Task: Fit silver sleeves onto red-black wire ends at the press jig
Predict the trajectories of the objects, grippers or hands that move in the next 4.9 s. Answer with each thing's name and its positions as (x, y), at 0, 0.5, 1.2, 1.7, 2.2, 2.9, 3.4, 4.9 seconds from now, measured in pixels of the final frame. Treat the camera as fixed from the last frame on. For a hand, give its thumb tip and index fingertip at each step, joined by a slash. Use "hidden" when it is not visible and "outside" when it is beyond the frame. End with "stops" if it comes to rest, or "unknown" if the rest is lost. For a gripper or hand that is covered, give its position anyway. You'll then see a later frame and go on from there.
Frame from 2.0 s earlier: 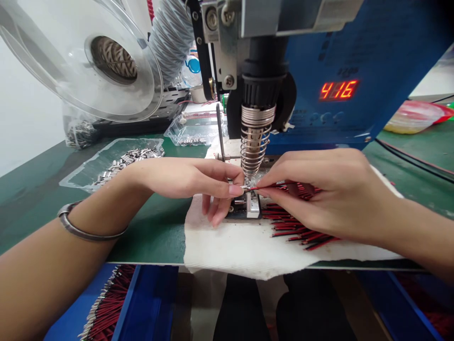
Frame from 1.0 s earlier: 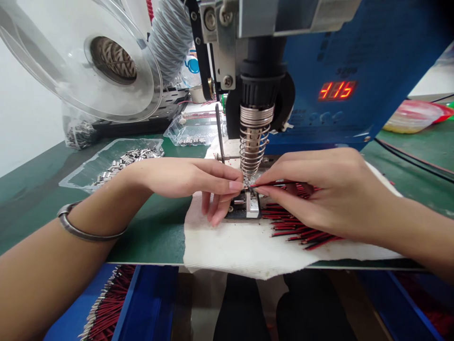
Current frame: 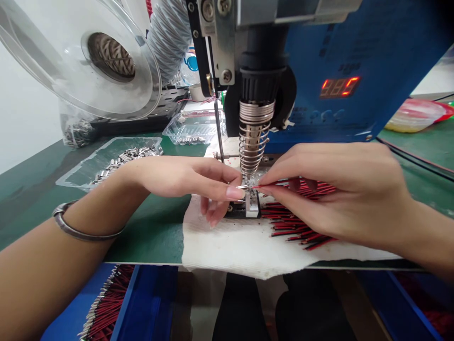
left hand: (253, 207)/(218, 217) (255, 203)/(220, 229) (249, 212)/(222, 222) (253, 206)/(223, 218) (252, 202)/(226, 214) (252, 200)/(221, 210) (249, 194)/(221, 210) (255, 193)/(217, 218)
right hand: (268, 181)/(263, 192) (264, 188)/(259, 199) (262, 189)/(264, 204) (267, 186)/(258, 194) (265, 187)/(254, 195) (255, 188)/(254, 198) (263, 186)/(256, 196) (261, 187)/(250, 196)

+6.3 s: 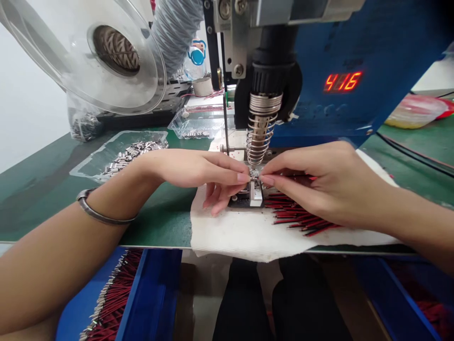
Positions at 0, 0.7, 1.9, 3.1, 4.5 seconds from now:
left hand: (258, 184)/(226, 206) (254, 184)/(228, 205) (266, 189)/(229, 204) (261, 188)/(228, 204) (255, 184)/(229, 201)
right hand: (267, 175)/(259, 185) (265, 175)/(258, 182) (266, 176)/(257, 183) (265, 175)/(259, 187) (270, 166)/(266, 177)

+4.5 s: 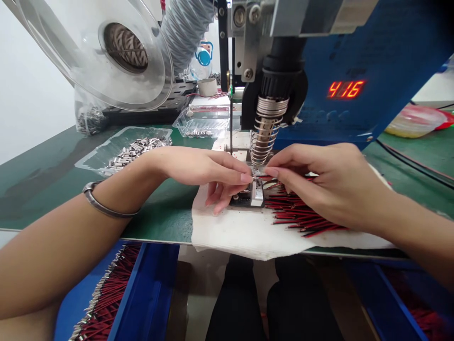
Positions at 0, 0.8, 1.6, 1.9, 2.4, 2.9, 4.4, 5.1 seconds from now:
left hand: (257, 183)/(232, 199) (257, 182)/(231, 198) (261, 184)/(225, 199) (262, 186)/(226, 200) (259, 185)/(225, 199) (264, 185)/(224, 199) (245, 183)/(216, 162) (248, 183)/(216, 162)
right hand: (273, 167)/(268, 177) (269, 176)/(262, 182) (269, 178)/(265, 186) (268, 177)/(260, 186) stops

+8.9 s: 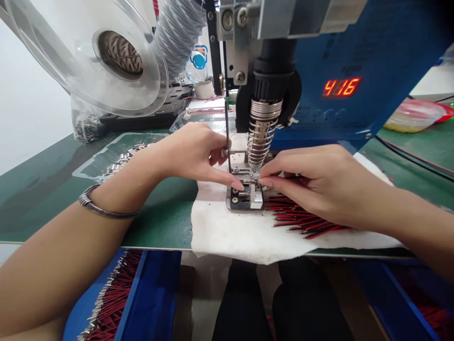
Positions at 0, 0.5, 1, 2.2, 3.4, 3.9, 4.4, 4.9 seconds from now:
silver metal sleeve: (250, 182) (250, 182) (249, 182) (250, 183) (250, 192) (250, 193) (250, 195) (251, 199)
red-black wire: (262, 178) (263, 178) (262, 178) (263, 179) (264, 189) (264, 190) (264, 192) (264, 196)
right hand: (266, 178)/(260, 189) (265, 178)/(259, 191) (265, 179)/(257, 190) (267, 179)/(259, 190) (269, 186)/(269, 201) (269, 190)/(269, 200) (271, 188)/(268, 202) (269, 191)/(270, 207)

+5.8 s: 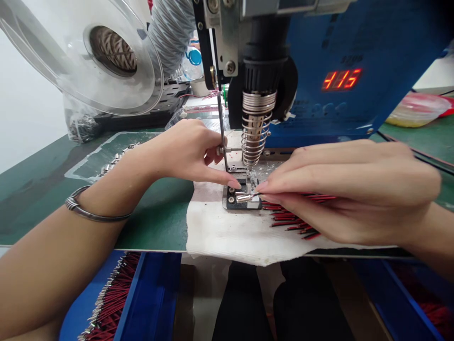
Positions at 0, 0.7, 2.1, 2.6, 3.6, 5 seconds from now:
silver metal sleeve: (244, 198) (244, 201) (246, 171) (247, 173) (246, 174) (246, 202)
red-black wire: (259, 194) (259, 198) (260, 169) (260, 171) (259, 172) (260, 197)
right hand: (270, 189)/(263, 207) (267, 194)/(264, 208) (267, 169)/(260, 176) (269, 170)/(259, 179) (268, 171)/(259, 179) (269, 187)/(270, 208)

